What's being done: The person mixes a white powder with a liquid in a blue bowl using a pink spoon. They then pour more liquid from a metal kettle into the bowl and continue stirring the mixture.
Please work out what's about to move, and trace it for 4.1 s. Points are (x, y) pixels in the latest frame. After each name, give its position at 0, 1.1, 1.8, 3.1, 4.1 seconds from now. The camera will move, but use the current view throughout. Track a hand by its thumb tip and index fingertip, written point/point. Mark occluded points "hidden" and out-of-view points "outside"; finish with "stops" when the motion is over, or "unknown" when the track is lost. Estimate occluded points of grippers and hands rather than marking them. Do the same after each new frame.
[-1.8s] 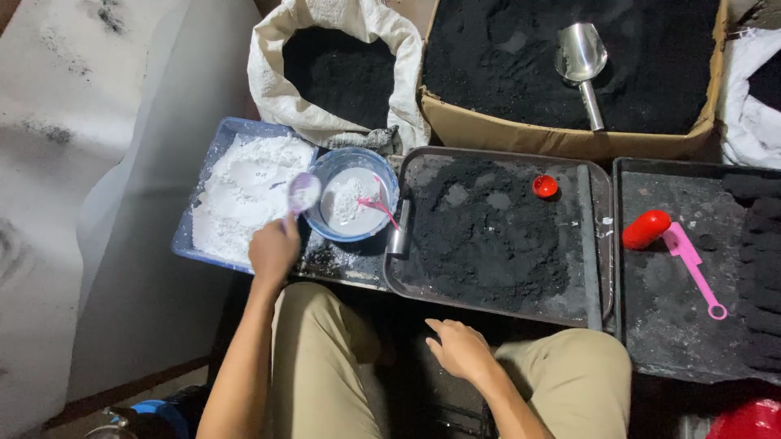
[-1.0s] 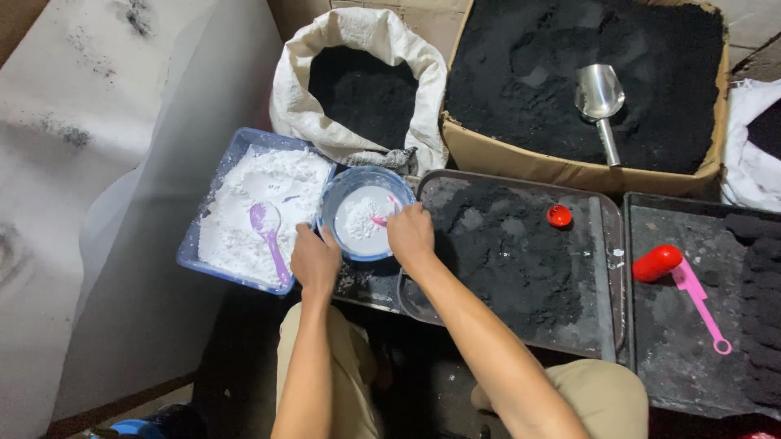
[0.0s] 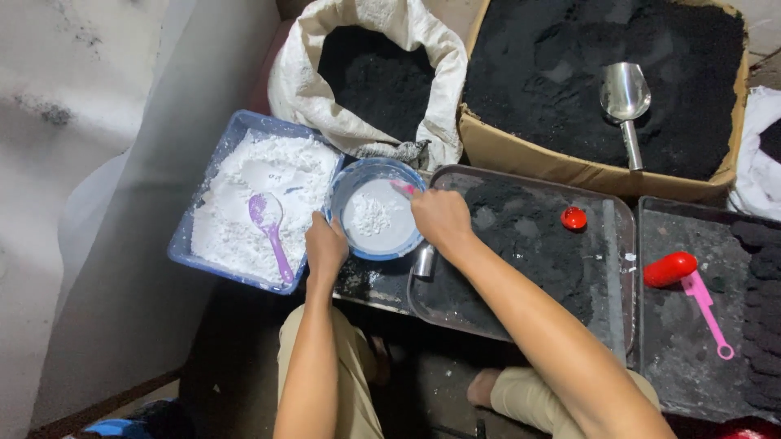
pink mixing spoon: (406, 189) (394, 221) (406, 206) (403, 216) (384, 224)
right hand: (421, 205)/(425, 211) (416, 229)/(409, 228) (422, 208)/(420, 207) (419, 229)/(419, 232) (390, 235)/(389, 243)

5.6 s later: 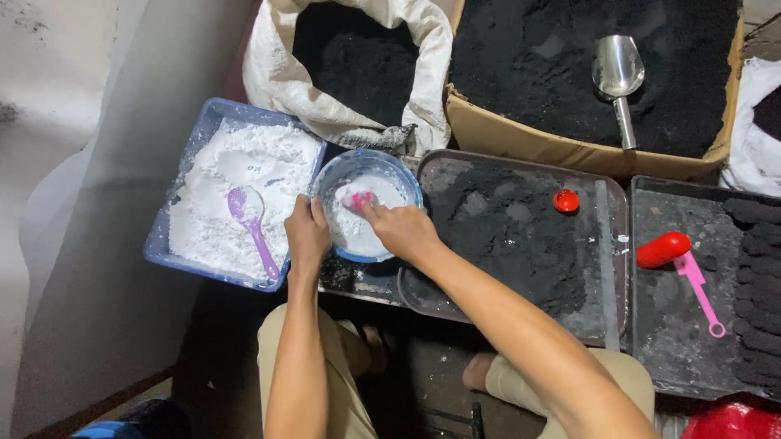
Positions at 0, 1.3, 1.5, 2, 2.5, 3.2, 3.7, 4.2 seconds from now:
pink mixing spoon: (361, 201) (362, 227) (372, 207) (353, 188) (350, 226) (350, 226) (363, 209) (367, 191)
right hand: (383, 219)/(363, 206) (391, 246)/(367, 233) (397, 211)/(395, 210) (373, 189)/(371, 191) (365, 233)/(351, 225) (363, 226)/(353, 224) (371, 210)/(360, 205) (385, 196)/(375, 190)

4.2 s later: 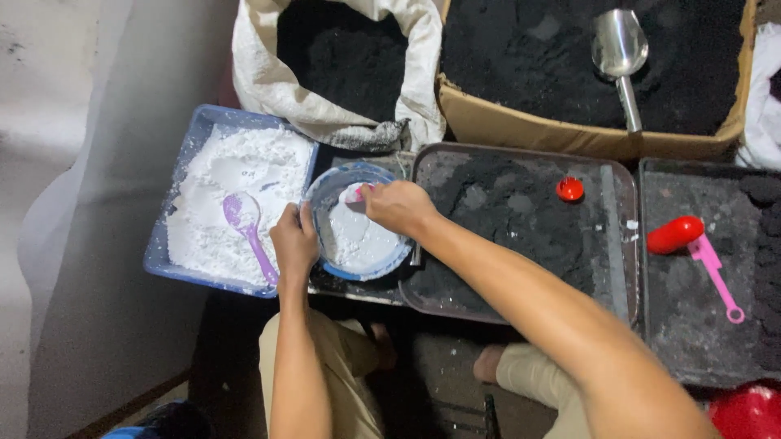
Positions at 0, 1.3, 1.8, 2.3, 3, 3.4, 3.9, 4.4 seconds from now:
pink mixing spoon: (360, 194) (384, 239) (374, 236) (351, 235) (364, 238) (363, 232) (369, 215) (366, 216)
right hand: (379, 198)/(369, 192) (400, 265)/(403, 253) (382, 254)/(386, 258) (371, 249)/(368, 243) (380, 247)/(359, 237) (387, 242)/(367, 231) (398, 234)/(378, 217) (393, 233)/(379, 205)

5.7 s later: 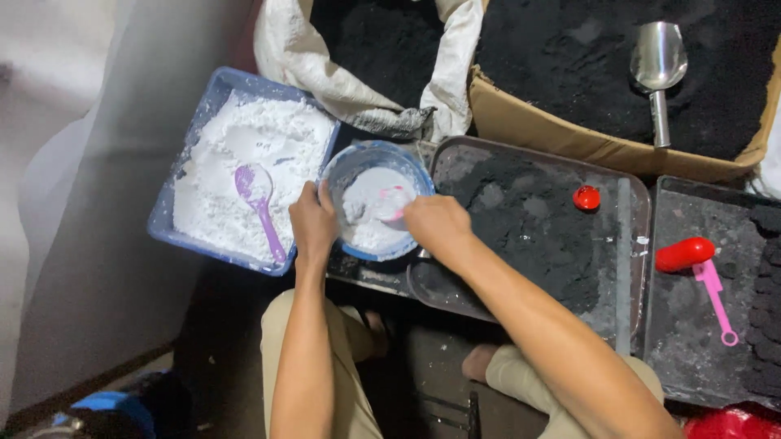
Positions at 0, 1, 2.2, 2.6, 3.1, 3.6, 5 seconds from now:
pink mixing spoon: (395, 210) (399, 174) (403, 189) (380, 210) (385, 184) (376, 206) (406, 232)
left hand: (321, 185)/(322, 205) (325, 186)/(325, 204) (324, 220)/(321, 219) (324, 215)/(323, 220) (325, 220)/(325, 224) (325, 217)/(324, 223) (323, 225)/(323, 228)
right hand: (418, 214)/(421, 225) (418, 191)/(423, 205) (428, 199)/(420, 191) (398, 224)/(386, 208) (408, 199)/(396, 184) (404, 222)/(389, 208) (422, 253)/(426, 256)

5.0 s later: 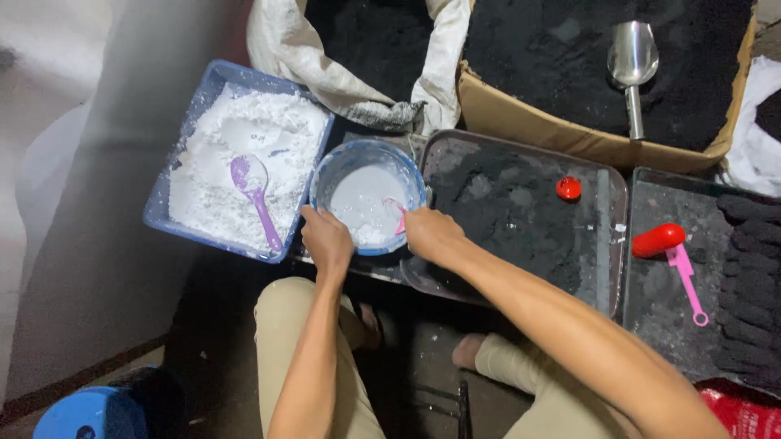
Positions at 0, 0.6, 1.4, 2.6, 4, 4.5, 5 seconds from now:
pink mixing spoon: (399, 218) (388, 216) (370, 215) (386, 203) (379, 196) (374, 211) (376, 207)
left hand: (319, 212)/(318, 215) (320, 211)/(321, 216) (316, 210)/(317, 216) (322, 182)/(312, 192) (320, 178)/(317, 194) stops
right hand: (414, 238)/(418, 241) (403, 241)/(404, 240) (405, 230)/(384, 211) (416, 215)/(397, 207) (390, 201)/(388, 198) (384, 216)/(381, 211) (395, 207)/(377, 196)

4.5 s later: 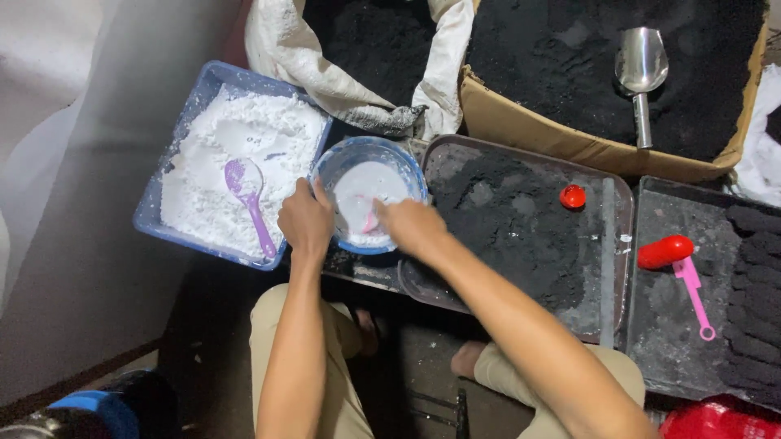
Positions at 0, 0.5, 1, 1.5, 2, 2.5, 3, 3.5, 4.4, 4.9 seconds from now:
pink mixing spoon: (371, 218) (373, 214) (358, 216) (383, 196) (406, 208) (397, 193) (405, 180) (408, 212) (394, 219) (383, 190)
left hand: (317, 183)/(313, 199) (313, 182)/(314, 201) (318, 185)/(317, 202) (318, 193)/(315, 208) (327, 221)/(314, 218) (338, 166)/(317, 159) (340, 153)/(330, 160) (338, 150)/(332, 163) (339, 151)/(332, 161) (335, 153)/(327, 165)
right hand: (381, 223)/(379, 217) (393, 214)/(374, 202) (398, 230)/(371, 216) (420, 216)/(396, 197) (430, 232)/(418, 209) (418, 210)/(411, 192) (428, 204)/(414, 190) (427, 228)/(418, 208) (403, 232)/(402, 220) (414, 203)/(396, 189)

